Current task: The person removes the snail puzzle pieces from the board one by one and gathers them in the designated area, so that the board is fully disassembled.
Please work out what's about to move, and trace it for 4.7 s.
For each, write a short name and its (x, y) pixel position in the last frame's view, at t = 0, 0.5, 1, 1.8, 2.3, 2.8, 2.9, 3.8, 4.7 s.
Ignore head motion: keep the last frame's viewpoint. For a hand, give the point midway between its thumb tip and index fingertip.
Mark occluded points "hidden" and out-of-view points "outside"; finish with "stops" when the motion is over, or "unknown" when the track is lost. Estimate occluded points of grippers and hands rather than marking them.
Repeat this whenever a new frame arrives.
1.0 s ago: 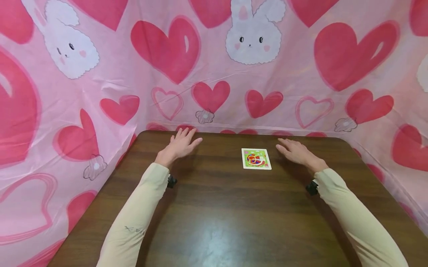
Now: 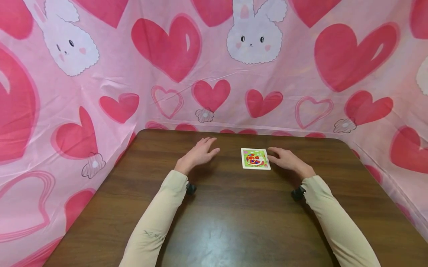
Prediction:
snail puzzle board: (255, 159) (255, 159) (255, 158) (254, 159) (253, 161) (246, 165) (245, 167) (240, 172) (240, 172)
left hand: (217, 145) (226, 151) (232, 154) (234, 165) (234, 164) (234, 165) (234, 166) (236, 170) (231, 170)
right hand: (269, 154) (264, 157) (263, 161) (262, 163) (260, 165) (253, 170) (252, 172) (249, 179) (249, 176)

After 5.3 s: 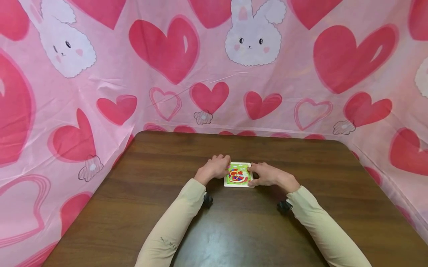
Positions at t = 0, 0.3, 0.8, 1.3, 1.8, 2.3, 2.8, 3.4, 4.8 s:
green and pink corner puzzle piece: hidden hidden hidden hidden hidden (222, 161) (210, 163) (190, 168) (187, 170)
left hand: (229, 171) (228, 170) (229, 168) (232, 169) (233, 167) (224, 160) (211, 159) (189, 166) (203, 161)

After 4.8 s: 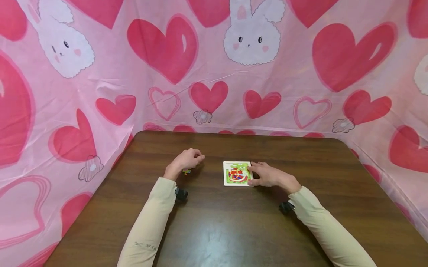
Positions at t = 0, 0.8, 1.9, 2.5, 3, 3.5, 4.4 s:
green edge puzzle piece: (237, 167) (237, 167) (238, 167) (238, 166) (233, 164) (223, 164) (205, 166)
left hand: (202, 160) (229, 162) (237, 168) (237, 168) (231, 166) (221, 167) (201, 168)

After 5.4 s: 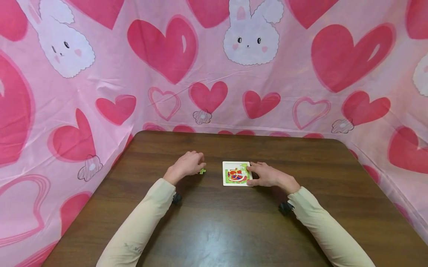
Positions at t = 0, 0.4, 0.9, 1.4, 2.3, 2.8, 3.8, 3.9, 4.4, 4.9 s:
left hand: (203, 165) (215, 164) (231, 166) (239, 169) (242, 169) (243, 168) (245, 168) (244, 169) (246, 165) (247, 164)

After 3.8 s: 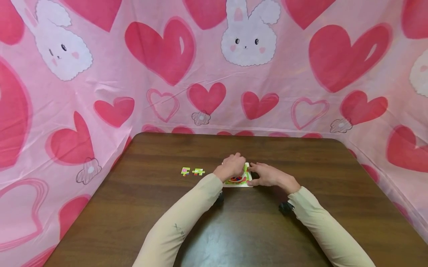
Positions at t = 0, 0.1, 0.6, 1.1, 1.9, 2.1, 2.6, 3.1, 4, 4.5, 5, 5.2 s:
green corner puzzle piece: (246, 167) (246, 167) (247, 166) (247, 165) (225, 168) (221, 169) (211, 171) (209, 173) hidden hidden hidden hidden
left hand: (244, 169) (244, 170) (245, 165) (246, 164) (225, 166) (221, 166) (209, 168) (209, 169) (228, 173) (232, 174) stops

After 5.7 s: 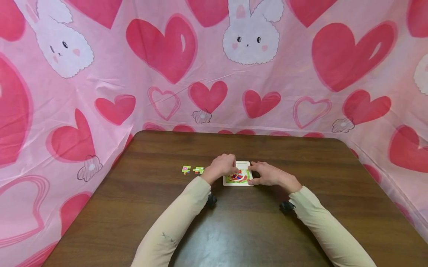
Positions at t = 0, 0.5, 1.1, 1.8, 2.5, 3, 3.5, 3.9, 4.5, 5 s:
green and red puzzle piece: (233, 172) (218, 170) (195, 173) (186, 178) stops
left hand: (236, 172) (221, 169) (197, 171) (188, 177) (204, 167) (227, 166) (237, 174) (236, 174) (237, 172) (242, 173)

